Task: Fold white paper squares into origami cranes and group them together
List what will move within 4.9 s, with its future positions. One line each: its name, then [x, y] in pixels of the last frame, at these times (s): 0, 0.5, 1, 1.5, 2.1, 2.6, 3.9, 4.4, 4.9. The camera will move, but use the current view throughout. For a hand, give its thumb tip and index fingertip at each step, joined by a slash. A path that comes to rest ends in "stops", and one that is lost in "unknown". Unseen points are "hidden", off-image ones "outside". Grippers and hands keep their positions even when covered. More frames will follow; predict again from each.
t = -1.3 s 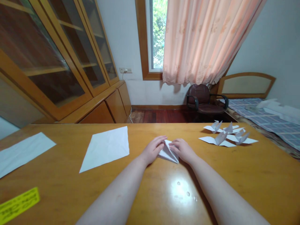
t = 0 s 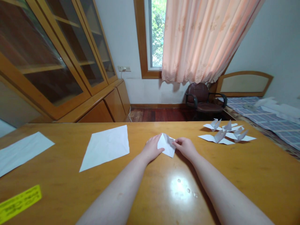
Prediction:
left hand: [163, 149]/[162, 134] [162, 148]/[164, 136] [161, 142]/[165, 139] [158, 145]/[165, 141] [164, 148]/[168, 148] [168, 150]/[165, 152] [163, 146]/[165, 147] [167, 152]/[166, 140] [166, 151]/[164, 138]
right hand: [173, 142]/[174, 145] [175, 143]/[174, 135] [174, 143]/[172, 143] [174, 143]/[172, 142] [173, 143]/[171, 144] [170, 146]/[168, 144] [169, 150]/[168, 140] [171, 146]/[171, 137] [171, 146]/[173, 135]

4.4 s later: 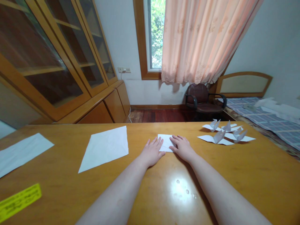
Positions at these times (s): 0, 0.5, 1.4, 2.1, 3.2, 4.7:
right hand: [170, 147]/[170, 138] [170, 147]/[172, 136] [173, 147]/[170, 132] [169, 148]/[163, 141] [168, 152]/[174, 157] [171, 145]/[170, 138]

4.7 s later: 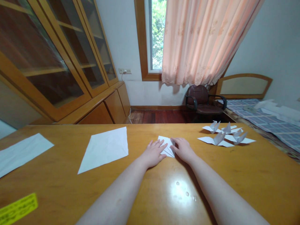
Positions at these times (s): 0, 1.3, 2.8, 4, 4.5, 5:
right hand: [171, 146]/[170, 139] [172, 146]/[170, 143] [171, 145]/[168, 143] [171, 146]/[173, 133] [170, 147]/[168, 141] [170, 146]/[168, 144]

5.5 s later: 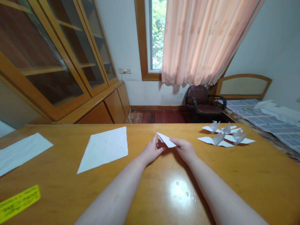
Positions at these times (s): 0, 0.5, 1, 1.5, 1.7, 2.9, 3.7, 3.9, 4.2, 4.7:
left hand: [165, 148]/[160, 133] [163, 151]/[162, 137] [163, 150]/[165, 144] [161, 146]/[162, 146] [159, 147]/[161, 140] [162, 149]/[166, 146] stops
right hand: [173, 144]/[168, 140] [168, 153]/[163, 144] [167, 151]/[164, 146] [168, 149]/[167, 150] [170, 149]/[167, 148] [170, 148]/[167, 145] stops

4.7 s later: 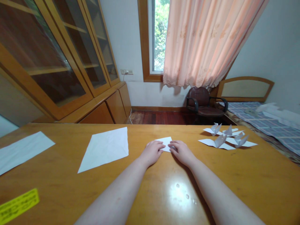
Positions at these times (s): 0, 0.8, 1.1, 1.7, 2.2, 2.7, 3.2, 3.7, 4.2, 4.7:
partly folded white origami paper: [165, 144] [164, 143] [165, 145] [164, 148] [166, 148] [167, 151] [169, 151] [165, 148] stops
left hand: [163, 150]/[166, 147] [159, 147]/[160, 144] [159, 146]/[160, 144] [160, 148]/[159, 138] [160, 147]/[163, 135] [162, 147]/[163, 137] [163, 150]/[167, 150] [168, 159]/[165, 143] [163, 151]/[166, 146] [165, 154]/[168, 145]
right hand: [171, 149]/[168, 146] [170, 150]/[168, 149] [170, 151]/[168, 151] [169, 154]/[167, 145] [170, 152]/[170, 139] [171, 147]/[172, 149] [174, 147]/[172, 146] [172, 152]/[168, 148] [170, 149]/[172, 152] [171, 151]/[170, 149]

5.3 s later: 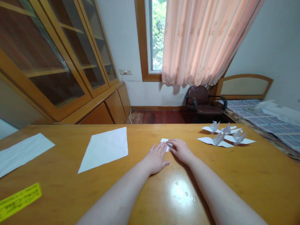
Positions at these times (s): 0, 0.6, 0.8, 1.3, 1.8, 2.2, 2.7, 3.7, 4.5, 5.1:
partly folded white origami paper: [165, 146] [167, 145] [167, 144] [167, 144] [165, 151] [166, 157] [164, 151] [165, 149] [166, 153] [167, 154]
left hand: [170, 162]/[168, 146] [169, 164]/[170, 147] [169, 163]/[170, 147] [164, 150]/[167, 146] [165, 151]/[167, 142] [164, 150]/[166, 143] [161, 144]/[163, 142] [162, 144]/[163, 141] [164, 149]/[165, 144] [164, 148]/[164, 147]
right hand: [170, 149]/[166, 144] [171, 147]/[166, 142] [172, 146]/[168, 142] [171, 147]/[171, 140] [169, 153]/[166, 141] [168, 151]/[167, 148] [168, 149]/[167, 147] [169, 147]/[170, 145] [168, 148]/[167, 144] [169, 146]/[170, 147]

